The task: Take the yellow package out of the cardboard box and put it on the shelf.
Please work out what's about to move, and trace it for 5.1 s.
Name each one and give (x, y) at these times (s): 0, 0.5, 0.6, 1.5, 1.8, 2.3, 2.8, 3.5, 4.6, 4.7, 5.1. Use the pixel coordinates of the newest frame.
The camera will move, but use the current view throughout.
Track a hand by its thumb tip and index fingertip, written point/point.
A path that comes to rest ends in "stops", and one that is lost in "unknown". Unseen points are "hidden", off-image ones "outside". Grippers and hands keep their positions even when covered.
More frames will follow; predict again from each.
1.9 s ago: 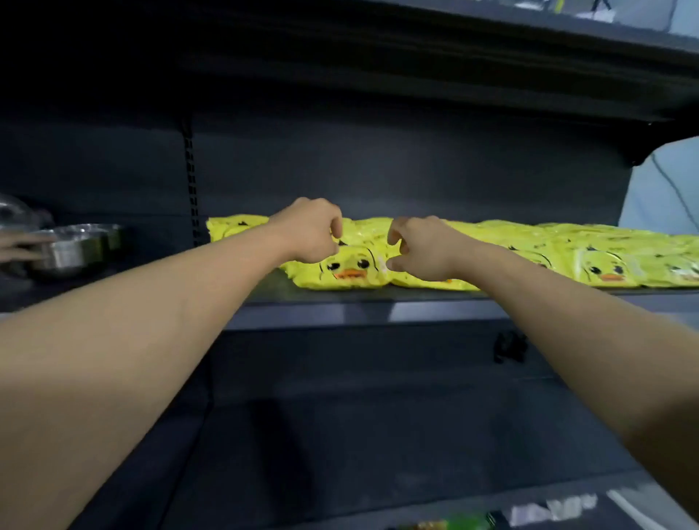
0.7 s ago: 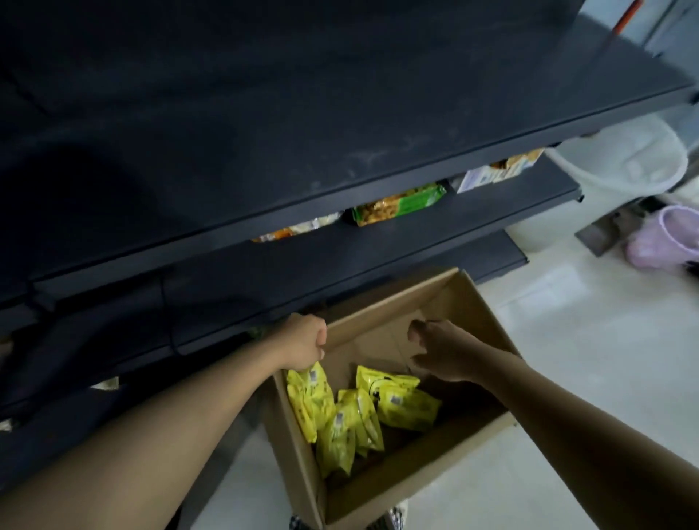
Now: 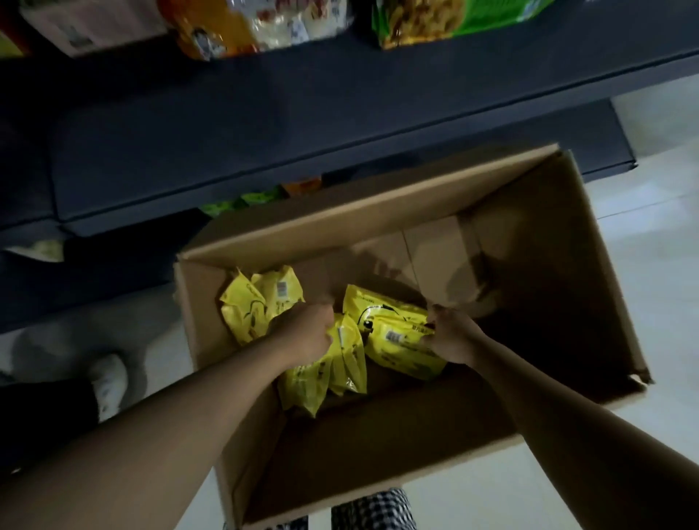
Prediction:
yellow duck wipes pack: (377, 307) (383, 310) (386, 312) (341, 284) (339, 288) (338, 286) (343, 289) (336, 289) hidden hidden hidden
yellow duck wipes pack: (404, 346) (409, 346) (421, 341) (418, 282) (396, 282) (393, 296) (409, 309) (433, 303) hidden hidden hidden
left hand: (330, 332)/(329, 324) (351, 310)/(358, 281) (360, 306)/(366, 276) (315, 277)/(310, 278) (311, 283)/(309, 285) (310, 278)/(315, 278) (317, 279)/(318, 276) (306, 270)/(312, 264) unknown
right hand: (421, 336)/(429, 312) (432, 343)/(429, 335) (441, 336)/(443, 334) (413, 306)/(419, 298) (439, 295)/(445, 283) (407, 272)/(413, 245) (412, 308)/(421, 266) (453, 281)/(439, 282) unknown

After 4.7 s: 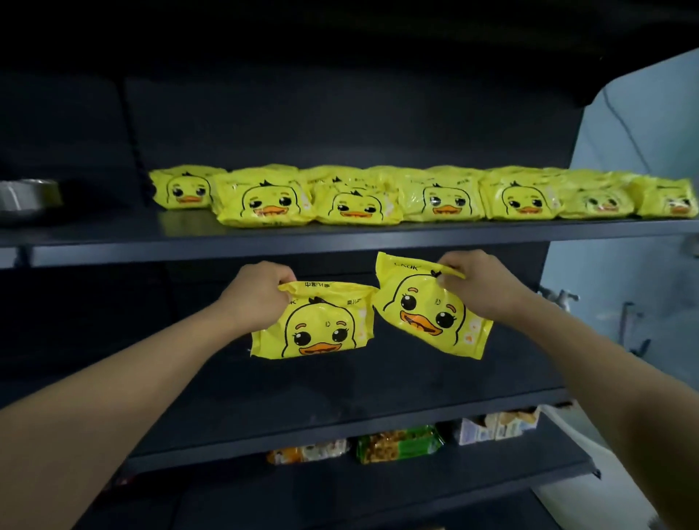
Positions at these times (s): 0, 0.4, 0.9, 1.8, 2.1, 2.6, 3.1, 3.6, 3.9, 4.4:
yellow duck wipes pack: (315, 320) (246, 222) (116, 133) (173, 185) (166, 186) hidden hidden hidden hidden hidden
yellow duck wipes pack: (430, 306) (384, 218) (263, 141) (216, 139) (176, 151) (177, 190) (170, 188) (170, 188) (170, 188) hidden
left hand: (288, 291)/(299, 296) (224, 197)/(235, 187) (108, 117)/(124, 120) (158, 171)/(167, 169) (129, 148)/(135, 144) (122, 161)/(132, 152) (133, 161)/(141, 157) (228, 236)/(238, 223) (279, 378)/(288, 364) (269, 521)/(265, 515)
right hand: (439, 274)/(433, 280) (394, 184)/(389, 195) (281, 113)/(276, 120) (233, 117)/(231, 124) (189, 129)/(183, 132) (187, 176)/(184, 156) (206, 171)/(215, 143) (297, 270)/(311, 240) (345, 404)/(354, 374) outside

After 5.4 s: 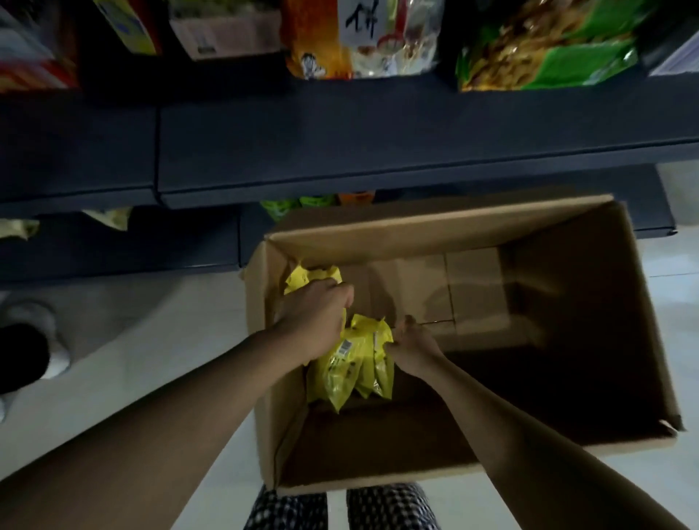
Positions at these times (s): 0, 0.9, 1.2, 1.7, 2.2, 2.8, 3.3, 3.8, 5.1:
yellow duck wipes pack: (340, 369) (341, 375) (383, 359) (384, 343) (380, 340) (389, 312) (391, 315) (400, 279) hidden
yellow duck wipes pack: (376, 356) (463, 313) (421, 335) (420, 336) (426, 326) (440, 321) (451, 330) (515, 297) hidden
left hand: (336, 307)/(349, 298) (355, 327)/(364, 329) (370, 317)/(381, 316) (356, 316)/(369, 297) (367, 329)/(354, 289) (389, 326)/(365, 295) (391, 314)/(375, 309) (389, 262)/(367, 224) unknown
right hand: (385, 341)/(395, 331) (463, 289)/(475, 279) (444, 318)/(448, 306) (434, 325)/(445, 320) (432, 319)/(437, 318) (458, 316)/(446, 277) (458, 331)/(457, 308) (551, 278)/(542, 272) unknown

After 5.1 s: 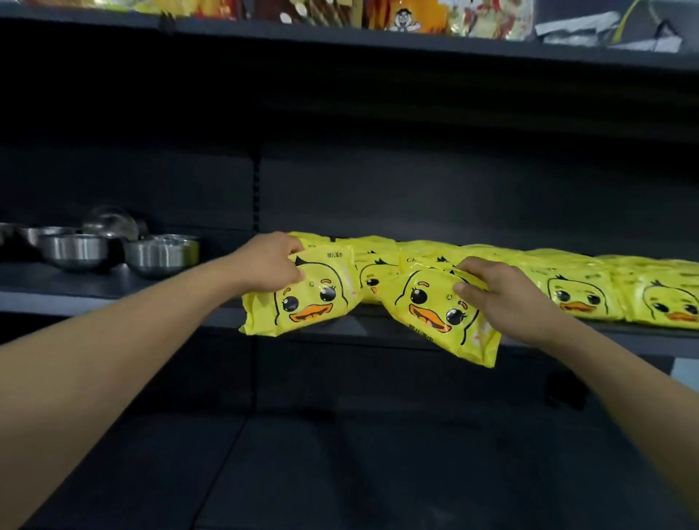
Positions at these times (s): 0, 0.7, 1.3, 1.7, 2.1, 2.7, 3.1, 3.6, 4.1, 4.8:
yellow duck wipes pack: (303, 295) (287, 261) hidden hidden hidden hidden hidden hidden hidden hidden
yellow duck wipes pack: (439, 310) (335, 238) (281, 257) (282, 263) (282, 262) (282, 262) hidden hidden hidden hidden
left hand: (304, 273)/(306, 248) (288, 248)/(294, 232) (260, 229)/(262, 220) (258, 237)/(261, 228) (279, 243)/(281, 233) (372, 468)/(372, 445) outside outside outside outside
right hand: (452, 281)/(449, 285) (356, 220)/(355, 225) (288, 240)/(291, 234) (296, 249)/(307, 229) (325, 254)/(338, 231) outside/(457, 497) outside outside outside outside

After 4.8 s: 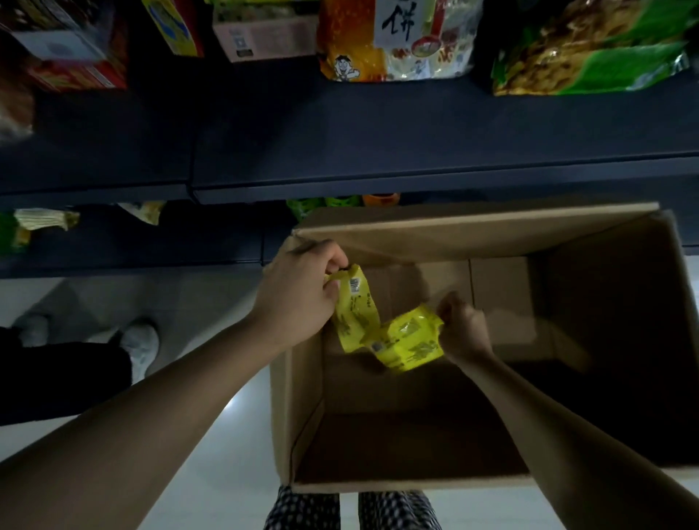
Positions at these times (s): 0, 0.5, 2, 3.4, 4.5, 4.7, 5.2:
yellow duck wipes pack: (354, 308) (351, 307) (384, 332) (369, 320) (368, 264) (365, 211) hidden
yellow duck wipes pack: (410, 339) (431, 343) (455, 320) (453, 330) (516, 280) (645, 189) hidden
left hand: (337, 277)/(346, 263) (357, 329)/(341, 292) (383, 353)/(382, 331) (373, 316)/(360, 284) (375, 258)/(357, 225) (370, 193)/(343, 116) unknown
right hand: (454, 329)/(437, 314) (453, 348)/(474, 298) (479, 336)/(486, 308) (475, 317)/(490, 303) (545, 274)/(538, 236) outside unknown

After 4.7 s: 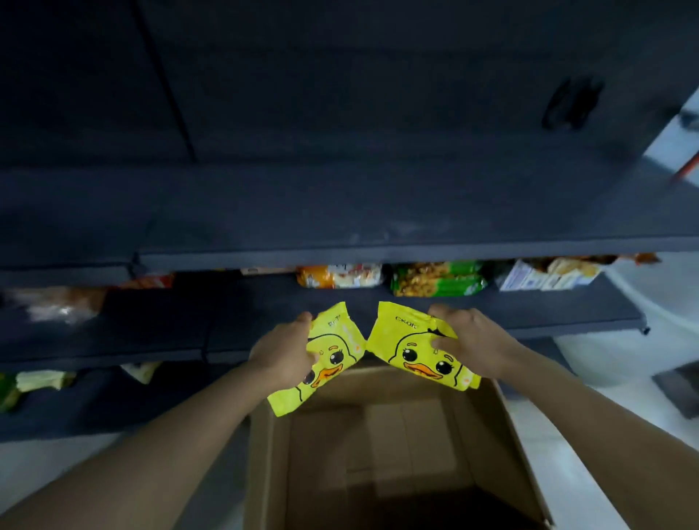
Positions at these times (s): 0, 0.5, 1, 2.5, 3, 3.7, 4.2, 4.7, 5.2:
yellow duck wipes pack: (319, 358) (257, 140) outside outside outside outside outside outside outside
yellow duck wipes pack: (421, 346) (484, 92) outside hidden hidden hidden hidden hidden hidden
left hand: (318, 350)/(308, 322) (259, 117)/(251, 72) outside outside outside outside outside outside outside
right hand: (429, 340)/(425, 321) (497, 66)/(498, 44) outside outside outside outside outside outside outside

